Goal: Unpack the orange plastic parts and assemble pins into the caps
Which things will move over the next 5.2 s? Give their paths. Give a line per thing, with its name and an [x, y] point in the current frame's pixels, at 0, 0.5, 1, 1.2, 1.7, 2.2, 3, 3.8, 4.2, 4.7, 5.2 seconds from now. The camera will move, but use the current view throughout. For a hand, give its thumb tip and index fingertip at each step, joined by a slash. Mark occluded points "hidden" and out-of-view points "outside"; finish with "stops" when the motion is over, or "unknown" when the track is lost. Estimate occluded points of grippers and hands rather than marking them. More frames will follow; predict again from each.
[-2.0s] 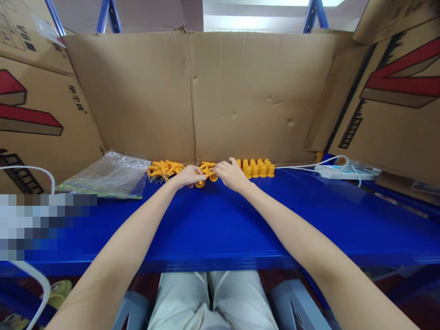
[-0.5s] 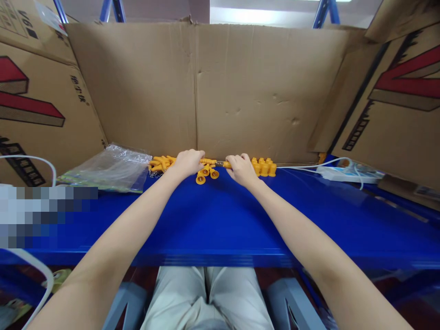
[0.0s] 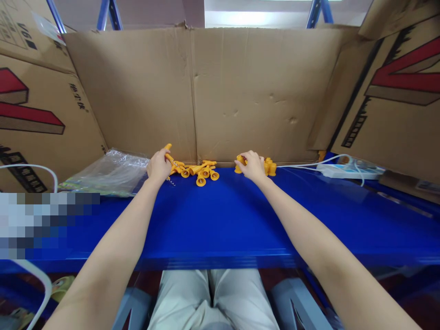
orange T-handle corkscrew: [167, 152] [162, 162] [164, 161] [166, 161] [167, 162] [171, 162] hidden hidden hidden hidden hidden
orange plastic cap: [241, 160] [241, 169] [240, 169] hidden hidden hidden hidden hidden hidden hidden hidden
orange T-handle corkscrew: hidden hidden hidden hidden [218, 170] [224, 173] [202, 166] [203, 176] stops
orange plastic cap: [214, 176] [214, 176] [214, 176] [214, 176] [221, 174] [230, 175] [215, 167] [217, 168] [216, 175] stops
left hand: [167, 159]/[170, 151] [169, 169]/[167, 161] [170, 170]/[170, 163] [173, 169]/[171, 163] [175, 169]/[170, 159] [174, 168]/[176, 162] [202, 170]/[206, 160] [205, 179]/[203, 181] stops
right hand: [237, 160]/[239, 158] [241, 169]/[241, 166] [243, 172]/[240, 165] [232, 172]/[228, 164] [219, 177]/[221, 176] [230, 177]/[229, 175] [219, 169]/[213, 162] [221, 166]/[217, 167] [217, 179]/[216, 173] [220, 167]/[216, 169] [218, 176]/[217, 173]

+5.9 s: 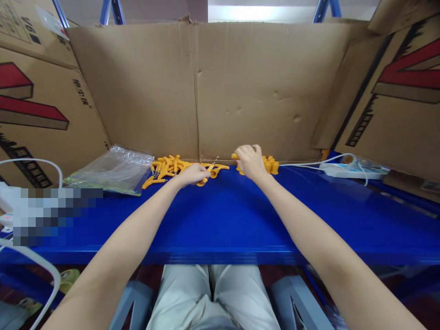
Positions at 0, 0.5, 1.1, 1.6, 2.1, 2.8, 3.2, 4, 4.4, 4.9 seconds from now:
orange T-handle corkscrew: [206, 171] [181, 155] [171, 166] [172, 167] [176, 164] hidden hidden hidden hidden hidden
orange plastic cap: [236, 157] [247, 173] stops
orange T-handle corkscrew: [221, 167] [221, 167] [221, 167] [221, 167] [221, 167] [221, 168] [219, 172] [204, 164] [205, 168] [204, 168]
orange plastic cap: [214, 173] [214, 173] [214, 173] [214, 173] [214, 173] [213, 174] [227, 175] [217, 170] stops
left hand: [209, 177]/[205, 180] [184, 160]/[186, 156] [175, 169]/[171, 159] [177, 170]/[174, 165] [181, 165]/[181, 159] [203, 179]/[203, 175] [203, 177]/[202, 172] [202, 168]/[205, 162] stops
right hand: [237, 157]/[234, 157] [247, 170]/[248, 172] [246, 170]/[247, 173] [243, 172]/[247, 172] [246, 168]/[247, 163] [213, 180]/[211, 170] [225, 176]/[227, 174] [216, 172]/[215, 169] [217, 172]/[218, 167] [219, 169]/[218, 166]

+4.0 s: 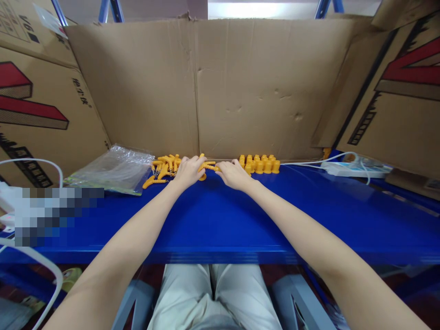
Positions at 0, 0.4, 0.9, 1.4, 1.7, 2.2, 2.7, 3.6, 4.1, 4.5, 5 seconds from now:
orange T-handle corkscrew: [204, 163] [205, 167] [204, 167] [205, 171] [205, 171] [204, 171] [189, 157] [167, 162] [168, 161] [169, 160] hidden
orange plastic cap: [218, 169] [220, 168] [220, 166] [219, 172] [221, 171] [222, 172] [227, 170] [256, 172] stops
left hand: [203, 167]/[206, 161] [204, 170]/[205, 163] [204, 170]/[204, 164] [204, 175]/[205, 168] [205, 175]/[206, 170] [203, 174]/[205, 169] [189, 163]/[193, 159] [171, 166]/[171, 158] [176, 165]/[173, 160] [177, 164]/[174, 160] [193, 172]/[200, 164]
right hand: [217, 171]/[215, 168] [218, 171]/[218, 167] [220, 168]/[219, 166] [219, 174]/[218, 171] [222, 172]/[219, 169] [221, 175]/[220, 173] [225, 172]/[227, 170] [258, 169]/[256, 164] [257, 169]/[256, 163] [245, 160]/[245, 159] [235, 168]/[236, 166]

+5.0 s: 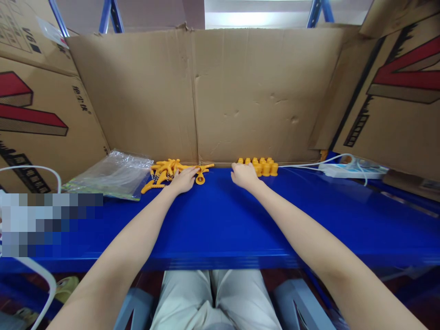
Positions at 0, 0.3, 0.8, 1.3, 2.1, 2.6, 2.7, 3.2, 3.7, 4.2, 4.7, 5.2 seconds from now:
orange T-handle corkscrew: [207, 166] [207, 166] [199, 166] [209, 162] [201, 165] [202, 171] [203, 171] [204, 173] [199, 165] [176, 156] [168, 159] [169, 162]
orange plastic cap: [198, 170] [198, 170] [206, 168] [221, 169] [218, 170] [219, 169] [220, 168] [220, 173] [230, 166] [256, 158] [266, 176] [262, 175]
left hand: [192, 176]/[199, 168] [193, 179]/[199, 169] [198, 172]/[206, 166] [210, 177]/[221, 168] [200, 171]/[203, 162] [203, 174]/[203, 168] [204, 174]/[204, 168] [204, 176]/[204, 170] [196, 169]/[195, 164] [178, 166]/[180, 156] [176, 170]/[173, 159] [176, 169]/[175, 162]
right hand: [234, 171]/[234, 170] [230, 175]/[230, 173] [222, 175]/[222, 172] [222, 162]/[215, 163] [215, 170]/[215, 172] [223, 170]/[219, 168] [225, 167]/[219, 166] [219, 176]/[219, 173] [230, 168]/[229, 166] [252, 161]/[254, 158] [263, 173]/[267, 169] [260, 171]/[264, 165]

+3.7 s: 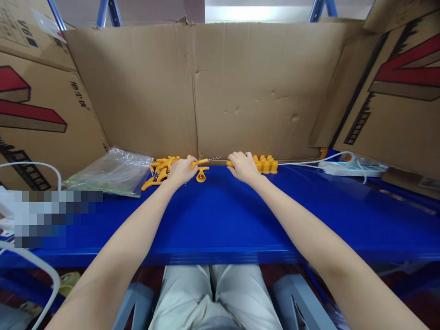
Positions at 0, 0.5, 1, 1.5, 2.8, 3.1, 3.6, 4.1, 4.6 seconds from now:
orange T-handle corkscrew: [199, 162] [176, 153] [168, 157] [169, 159] hidden hidden hidden hidden hidden
orange plastic cap: [230, 163] [256, 155] [266, 173] [262, 172] stops
orange T-handle corkscrew: [202, 169] [202, 169] [202, 169] [202, 169] [198, 169] [214, 159] [202, 161] [205, 168] [205, 169]
orange plastic cap: [201, 177] [201, 177] [201, 177] [201, 177] [208, 174] [225, 170] [219, 170] [225, 166] [225, 170]
left hand: [196, 166]/[195, 161] [178, 163]/[180, 154] [176, 167]/[173, 156] [176, 167]/[174, 159] [204, 173]/[206, 173] [220, 172]/[222, 172] [201, 166]/[207, 157] [206, 170]/[208, 160] [204, 171]/[206, 162]
right hand: [230, 165]/[229, 163] [252, 159]/[254, 155] [263, 170]/[266, 167] [260, 168]/[264, 163] [226, 173]/[223, 172] [224, 161]/[216, 169] [219, 169]/[215, 170] [229, 168]/[224, 165] [226, 173]/[226, 169]

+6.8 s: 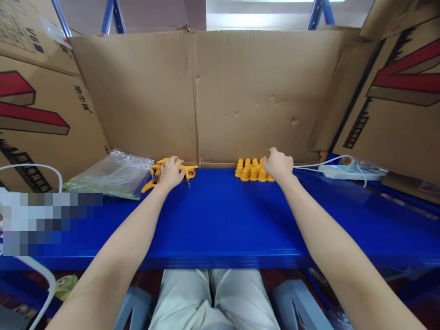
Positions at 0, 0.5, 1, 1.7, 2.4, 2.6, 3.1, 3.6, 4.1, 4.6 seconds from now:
orange T-handle corkscrew: [191, 168] [191, 168] [199, 168] [212, 160] [203, 165] [203, 168] stops
orange plastic cap: [191, 174] [191, 174] [196, 171] [226, 174] stops
left hand: [183, 169]/[185, 162] [189, 175]/[193, 172] [194, 168]/[194, 169] [223, 177]/[225, 172] [202, 169]/[207, 155] [202, 171]/[206, 156] [204, 173]/[204, 157] [204, 175]/[206, 158] [204, 175]/[205, 159] [205, 173]/[208, 168]
right hand: [266, 158]/[269, 155] [238, 167]/[239, 167] [229, 174]/[228, 172] [225, 168]/[219, 165] [221, 171]/[219, 169] [220, 174]/[219, 171] [224, 174]/[221, 169] [223, 177]/[221, 172] [222, 178]/[220, 173] [225, 175]/[223, 171]

